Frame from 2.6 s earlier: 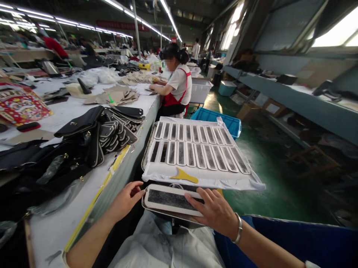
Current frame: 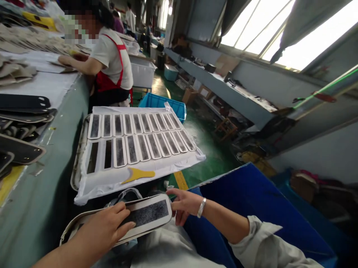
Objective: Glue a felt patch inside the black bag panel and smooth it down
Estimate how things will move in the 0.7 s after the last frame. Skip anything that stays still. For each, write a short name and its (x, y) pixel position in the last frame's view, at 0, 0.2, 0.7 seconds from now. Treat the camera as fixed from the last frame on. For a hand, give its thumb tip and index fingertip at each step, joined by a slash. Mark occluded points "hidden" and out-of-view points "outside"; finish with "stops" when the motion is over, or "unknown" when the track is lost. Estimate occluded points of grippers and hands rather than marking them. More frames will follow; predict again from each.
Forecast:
left hand: (129, 223)/(130, 223) (138, 220)/(147, 211) (136, 231)/(160, 217)
right hand: (167, 205)/(165, 192) (166, 217)/(160, 199) (170, 208)/(161, 196)

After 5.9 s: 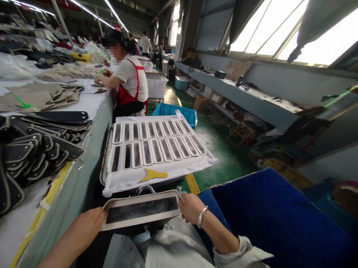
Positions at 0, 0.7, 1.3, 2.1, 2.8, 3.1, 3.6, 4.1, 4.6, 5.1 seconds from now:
grey felt patch with white border: (142, 209) (147, 206) (147, 205) stops
black bag with cream edging: (141, 220) (144, 214) (146, 210) (147, 210) (148, 211) (148, 212) (148, 210) (148, 209) (148, 208) (150, 205)
left hand: (108, 210)/(108, 219) (102, 209)/(100, 223) (103, 200)/(106, 221) (107, 206)/(103, 221) (114, 199)/(119, 200) (111, 199)/(116, 204) (108, 210)/(102, 224) (107, 210)/(101, 219) (105, 209)/(102, 215) (115, 206)/(103, 212)
right hand: (181, 203)/(183, 214) (180, 198)/(183, 209) (177, 197)/(183, 210) (181, 199)/(183, 209) (179, 198)/(183, 208) (180, 198)/(183, 208) (177, 196)/(184, 208) stops

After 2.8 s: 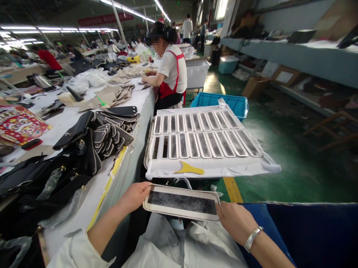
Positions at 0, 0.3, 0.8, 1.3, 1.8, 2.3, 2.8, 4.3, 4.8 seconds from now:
grey felt patch with white border: (182, 203) (182, 203) (183, 203) (183, 202) (182, 203) (184, 202) (177, 204) (174, 203) (174, 203)
black bag with cream edging: (182, 208) (182, 208) (182, 207) (182, 206) (182, 205) (184, 202) (178, 208) (174, 205) (174, 204)
left hand: (152, 186)/(156, 188) (150, 186)/(153, 191) (148, 195)/(143, 205) (147, 194)/(143, 201) (145, 193)/(143, 198) (153, 193)/(144, 195) (153, 197)/(143, 199) unknown
right hand: (217, 205)/(222, 218) (219, 205)/(222, 218) (216, 202)/(223, 219) (217, 202)/(223, 218) (217, 202)/(223, 219) (218, 201)/(224, 219) (220, 210)/(228, 226) (216, 207)/(223, 219) (221, 205)/(220, 214)

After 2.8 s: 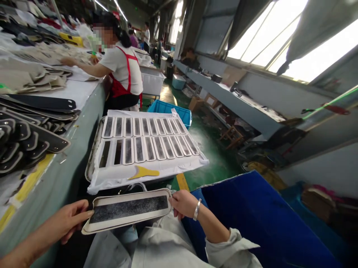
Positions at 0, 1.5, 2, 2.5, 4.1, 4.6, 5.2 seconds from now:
black bag with cream edging: (130, 212) (126, 211) (126, 210) (128, 204) (134, 212) (132, 212) (132, 209)
right hand: (170, 201)/(176, 212) (167, 199)/(172, 208) (170, 196)/(170, 204) (163, 196)/(171, 202) (165, 192)/(162, 194) (162, 193)/(162, 195) (158, 195)/(156, 194)

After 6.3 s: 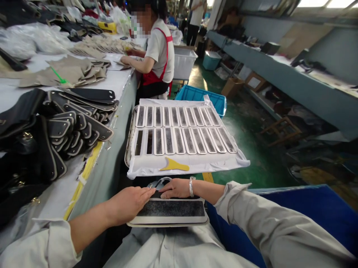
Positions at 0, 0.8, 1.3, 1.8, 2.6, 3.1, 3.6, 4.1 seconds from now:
black bag with cream edging: (168, 205) (169, 202) (165, 213) (164, 216) (165, 219) (167, 215) (163, 214) (160, 213)
left hand: (142, 200)/(155, 192) (142, 206)/(149, 194) (187, 230)/(191, 227) (186, 225)/(189, 228) (178, 217)/(178, 216) (166, 217)/(165, 222) (156, 221)/(157, 216) (146, 214)/(146, 217)
right hand: (161, 197)/(157, 193) (183, 197)/(180, 197) (207, 233)/(203, 223) (203, 223)/(205, 230) (194, 234)/(187, 220) (184, 229)/(177, 213) (172, 223)/(168, 207) (154, 229)/(157, 203)

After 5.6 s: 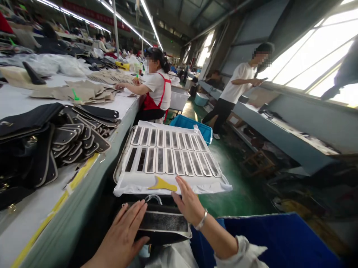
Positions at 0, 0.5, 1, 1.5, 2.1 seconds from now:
grey felt patch with white border: (157, 222) (155, 222) (159, 225) (164, 223) (164, 225)
black bag with cream edging: (155, 226) (154, 222) (159, 225) (164, 222) (164, 225)
yellow plastic scraper: (162, 185) (161, 184) (175, 178) (193, 227) (192, 222)
left hand: (145, 233)/(148, 207) (161, 228)/(167, 206) (176, 238)/(188, 211) (194, 205)/(196, 221) (190, 196)/(196, 222)
right hand: (172, 197)/(173, 183) (165, 186)/(163, 182) (181, 182)/(181, 181) (199, 214)/(204, 227) (191, 202)/(194, 213)

